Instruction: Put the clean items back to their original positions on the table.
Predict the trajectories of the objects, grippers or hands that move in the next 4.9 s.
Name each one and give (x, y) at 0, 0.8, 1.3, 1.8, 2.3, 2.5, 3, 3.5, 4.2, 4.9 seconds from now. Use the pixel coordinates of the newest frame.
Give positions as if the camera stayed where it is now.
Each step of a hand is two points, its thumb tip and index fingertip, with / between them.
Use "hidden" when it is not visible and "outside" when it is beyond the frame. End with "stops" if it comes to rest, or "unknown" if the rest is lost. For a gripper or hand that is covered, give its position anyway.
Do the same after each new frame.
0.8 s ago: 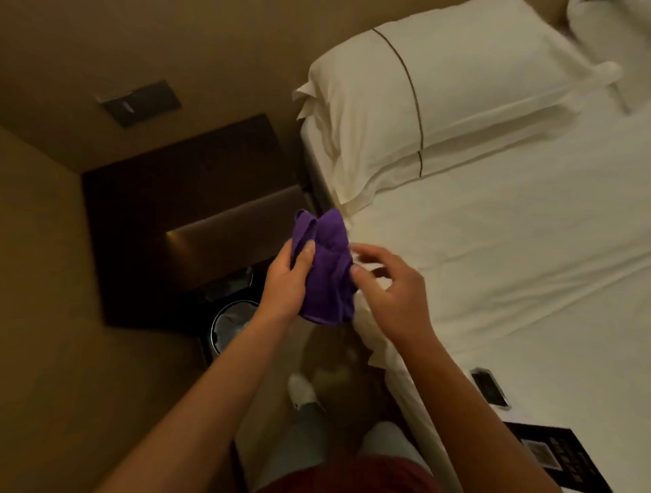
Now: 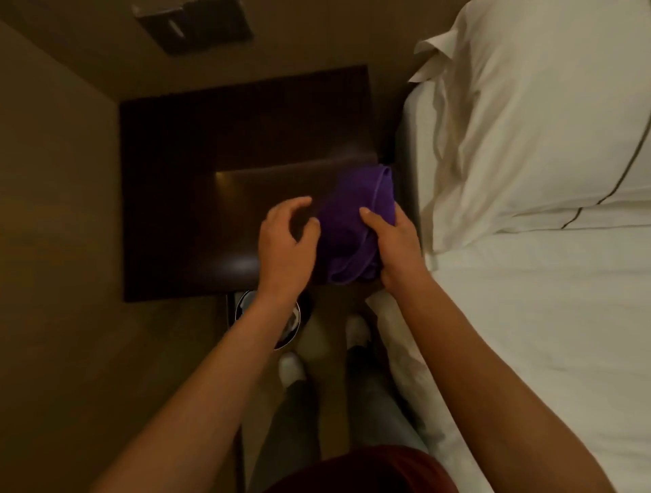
purple cloth: (356, 224) (349, 231) (346, 231) (347, 241) stops
black WiFi QR code sign: outside outside outside outside outside outside outside outside outside (530, 343)
small dark acrylic stand: outside outside outside outside outside outside outside outside outside (403, 276)
left hand: (315, 218)/(310, 198) (343, 245)/(330, 225) (342, 250)/(310, 215) (344, 247)/(334, 220) (394, 343)/(399, 313) (461, 434)/(473, 404) outside outside outside (398, 289)/(419, 264)
right hand: (359, 211)/(365, 196) (369, 215)/(394, 209) (359, 235)/(376, 219) (366, 235)/(384, 217) (443, 381)/(475, 365) outside/(537, 492) outside outside outside (559, 385)/(559, 374)

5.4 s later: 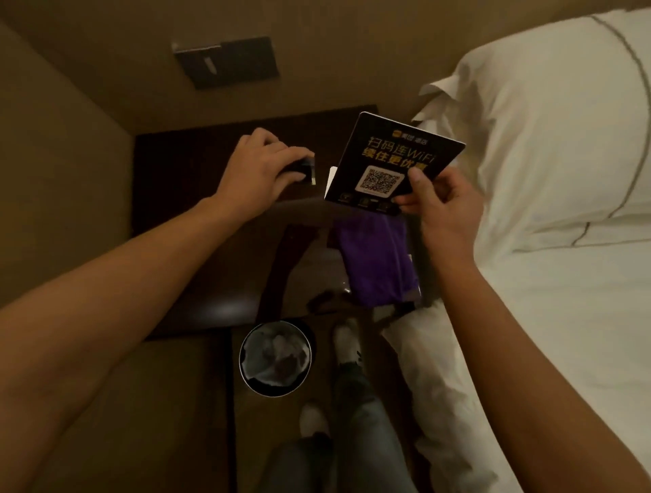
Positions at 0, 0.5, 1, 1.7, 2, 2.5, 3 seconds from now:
black WiFi QR code sign: (390, 165) (281, 109) (224, 103) (209, 101) stops
small dark acrylic stand: (302, 170) (213, 133) (180, 127) (172, 133) (173, 136) stops
left hand: (297, 175)/(303, 150) (208, 136)/(215, 117) (173, 128)/(178, 114) (165, 133)/(170, 119) (166, 136)/(170, 121) (167, 142)/(170, 125) (166, 144)/(169, 127)
right hand: (415, 171)/(415, 172) (295, 100)/(300, 104) (231, 92)/(235, 95) (215, 92)/(220, 96) (213, 97)/(219, 101) (210, 97)/(218, 99) (218, 99)/(223, 98)

